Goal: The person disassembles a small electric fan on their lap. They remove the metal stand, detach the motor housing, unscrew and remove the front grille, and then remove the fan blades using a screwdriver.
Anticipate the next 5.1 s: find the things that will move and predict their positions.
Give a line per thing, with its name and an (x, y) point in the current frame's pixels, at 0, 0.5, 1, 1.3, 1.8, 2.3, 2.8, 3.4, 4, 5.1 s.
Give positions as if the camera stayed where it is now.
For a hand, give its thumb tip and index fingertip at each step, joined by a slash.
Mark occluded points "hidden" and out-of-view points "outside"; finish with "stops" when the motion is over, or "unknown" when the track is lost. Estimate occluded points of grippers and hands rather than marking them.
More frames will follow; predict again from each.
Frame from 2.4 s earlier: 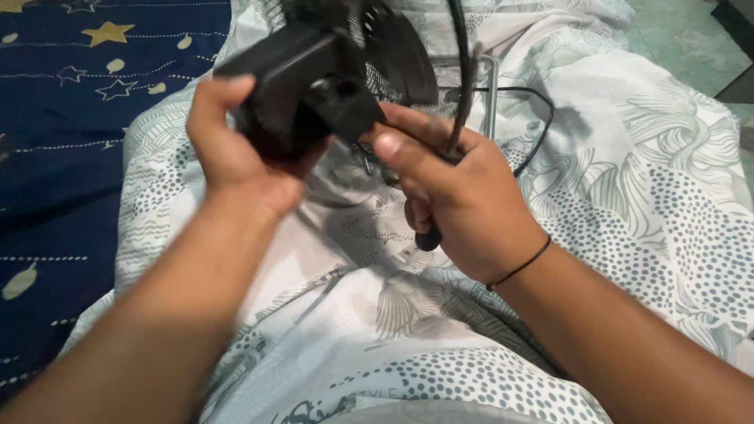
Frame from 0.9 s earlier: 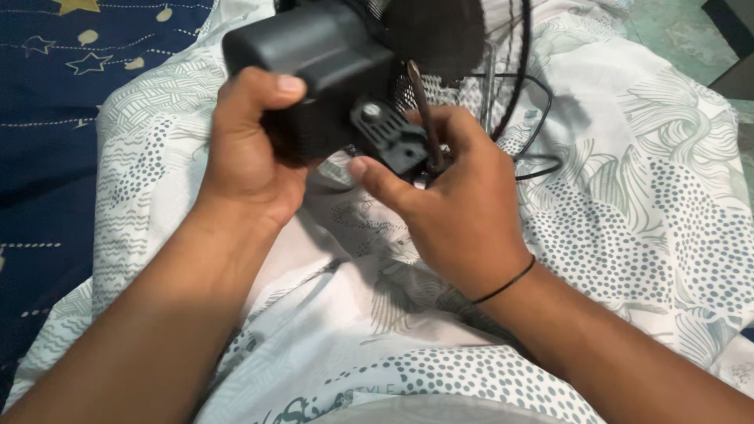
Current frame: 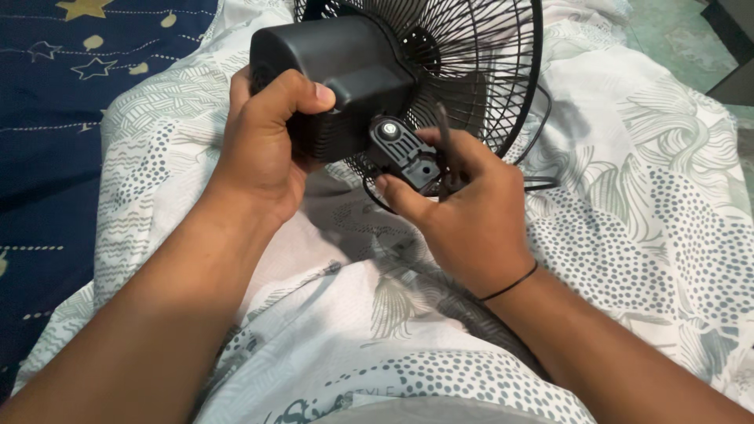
black electric fan body: (395, 71) (397, 69) (378, 77) (369, 78) (356, 82) (353, 89) (357, 94) (337, 87) (350, 84) (411, 128)
black wire front grille: hidden hidden hidden hidden (411, 40) (454, 64) (478, 70) (447, 61) (452, 72) (486, 119)
black-handled screwdriver: (451, 165) (460, 162) (457, 159) (452, 153) (463, 173) (412, 191) (403, 202) (491, 200) (509, 198) (555, 177)
left hand: (318, 92)/(292, 65) (345, 41)/(295, 55) (331, 54)/(281, 81) (327, 59)/(274, 90) (279, 101)/(280, 101) (225, 110)/(288, 88) (226, 113)/(298, 91) (212, 98)/(271, 65) (246, 97)/(223, 28) (320, 138)/(305, 58)
right hand: (386, 185)/(419, 143) (405, 161)/(435, 149) (402, 159)/(437, 153) (398, 156)/(437, 141) (379, 205)/(417, 156) (334, 216)/(372, 128) (321, 228)/(367, 125) (404, 190)/(432, 156) (512, 114)/(464, 162) (549, 110)/(515, 158)

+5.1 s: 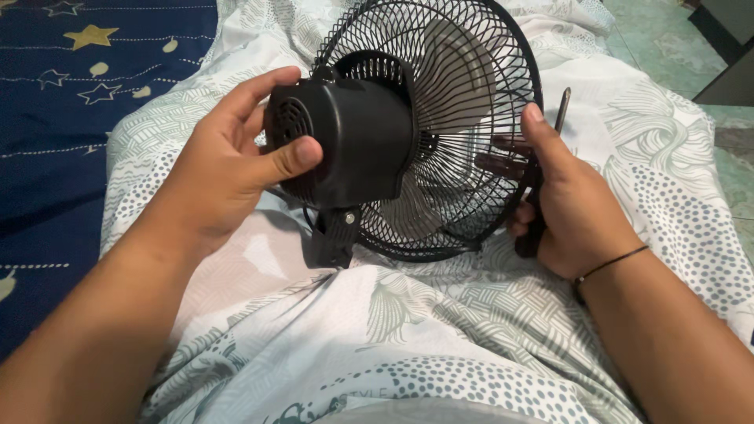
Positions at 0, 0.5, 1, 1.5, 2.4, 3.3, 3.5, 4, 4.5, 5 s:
black electric fan body: (401, 135) (398, 129) (379, 131) (342, 122) (368, 197) (370, 169) (371, 171) (395, 179) (416, 196) (455, 200)
black wire front grille: (471, 124) (471, 117) (459, 121) (403, 106) (369, 152) (361, 127) (361, 129) (381, 123) (399, 141) (419, 152)
black-handled screwdriver: (542, 177) (541, 170) (552, 178) (499, 201) (552, 131) hidden hidden hidden hidden hidden
left hand: (313, 148)/(299, 74) (314, 125)/(303, 87) (295, 125)/(310, 107) (231, 82)/(279, 96) (210, 104)/(243, 96) (254, 65)/(283, 89) (265, 74)/(290, 96) (361, 118)/(317, 92) (389, 256)/(389, 100) (495, 267)/(463, 109)
right hand: (532, 113)/(503, 160) (509, 133)/(498, 158) (524, 145)/(492, 139) (503, 102)/(449, 135) (493, 127)/(526, 172) (482, 214)/(466, 230) (474, 233)/(460, 231) (506, 163)/(498, 170) (466, 203)/(457, 204) (522, 204)/(547, 216)

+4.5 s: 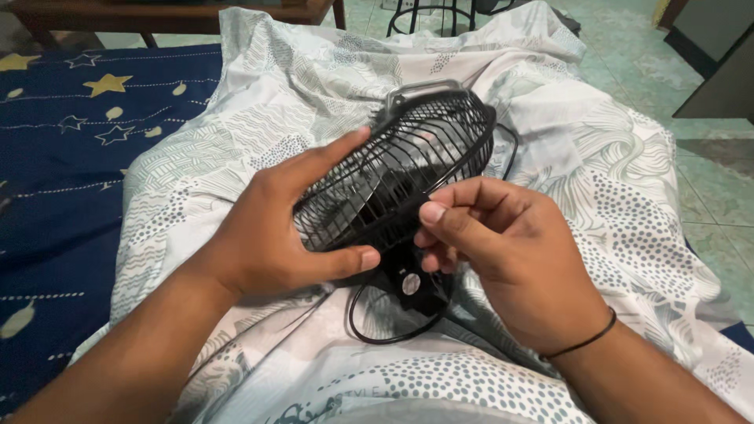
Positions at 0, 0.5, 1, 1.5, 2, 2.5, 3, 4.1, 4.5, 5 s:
black electric fan body: (395, 212) (432, 215) (430, 219) (421, 221) (416, 226) (413, 221) (411, 227) (439, 207) (436, 211) (424, 209)
black wire front grille: (377, 165) (397, 174) (396, 178) (390, 178) (383, 185) (385, 178) (382, 186) (416, 161) stops
left hand: (373, 266)/(367, 131) (470, 272)/(431, 135) (464, 276)/(429, 144) (441, 282)/(413, 151) (431, 288)/(403, 157) (432, 283)/(399, 148) (410, 314)/(401, 172) (470, 252)/(456, 86) (436, 284)/(473, 110) (409, 276)/(451, 104)
right hand: (439, 215)/(433, 218) (492, 215)/(517, 225) (484, 253)/(519, 226) (464, 258)/(512, 245) (443, 281)/(523, 284) (497, 212)/(512, 241) (482, 104)/(448, 147) (523, 202)/(515, 206) (486, 248)/(541, 262) (471, 221)/(512, 238)

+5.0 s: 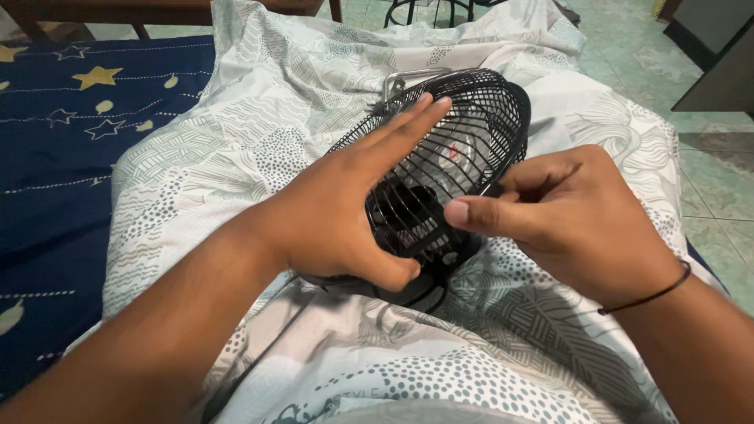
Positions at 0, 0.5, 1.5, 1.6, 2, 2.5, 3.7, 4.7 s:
black electric fan body: (418, 206) (407, 206) (398, 208) (400, 215) (429, 229) (398, 198) (417, 226) (415, 229)
black wire front grille: (412, 159) (409, 155) (399, 162) (394, 165) (399, 194) (393, 168) (389, 195) (392, 201)
left hand: (404, 275)/(444, 97) (403, 265)/(437, 96) (401, 264)/(428, 99) (399, 286)/(429, 111) (426, 349)/(466, 167) (284, 239)/(274, 168) (354, 124)/(354, 149) (356, 126)/(350, 152)
right hand: (466, 217)/(508, 234) (460, 206)/(501, 243) (455, 242)/(523, 242) (517, 155)/(516, 168) (472, 94)/(459, 128) (477, 210)/(472, 189) (532, 172)/(539, 170) (515, 229)/(576, 235)

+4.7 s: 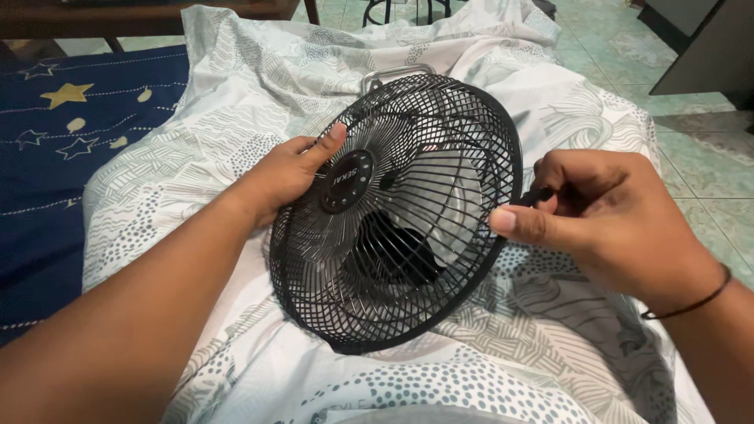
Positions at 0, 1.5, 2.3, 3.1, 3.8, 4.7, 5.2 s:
black electric fan body: (403, 230) (361, 215) (368, 213) (372, 205) (371, 193) (347, 227) (354, 220)
black wire front grille: (379, 203) (355, 193) (360, 189) (368, 178) (362, 158) (341, 202) (345, 195)
left hand: (340, 128)/(336, 154) (299, 124)/(259, 130) (278, 136)/(269, 147) (331, 87)/(330, 92) (307, 184)/(316, 227) (230, 159)/(213, 163) (231, 239)/(223, 164)
right hand: (502, 226)/(563, 230) (471, 201)/(477, 184) (476, 167)/(499, 153) (419, 57)/(473, 20) (389, 73)/(392, 102) (427, 199)/(499, 191) (425, 185)/(475, 168)

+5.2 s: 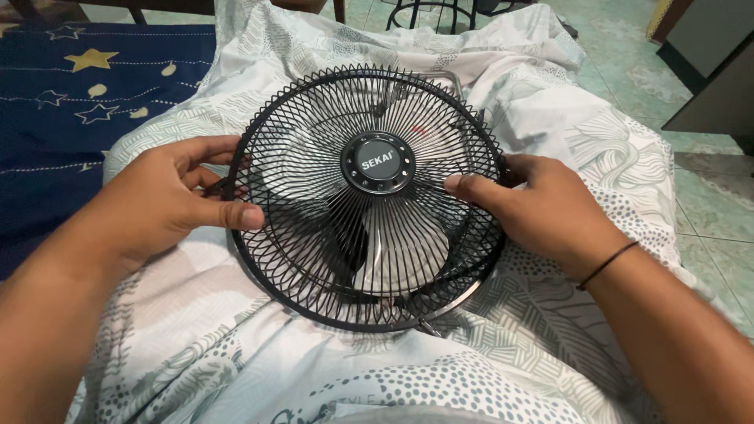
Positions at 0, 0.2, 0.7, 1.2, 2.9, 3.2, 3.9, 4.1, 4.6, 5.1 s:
black electric fan body: (370, 216) (369, 215) (371, 217) (375, 213) (375, 213) (375, 213) (375, 213) (375, 213) (375, 213) (373, 187)
black wire front grille: (372, 188) (372, 190) (374, 185) (373, 159) outside outside (374, 52) (377, 69) (378, 81) (376, 52)
left hand: (258, 220)/(254, 145) (256, 220)/(250, 141) (270, 221)/(249, 162) (267, 167)/(236, 114) unknown
right hand: (456, 188)/(503, 177) (457, 182)/(497, 173) (459, 169)/(510, 151) (476, 132)/(489, 149) outside outside (421, 26)/(434, 33) (415, 44)/(426, 52) (412, 52)/(433, 41) (477, 79)/(474, 88)

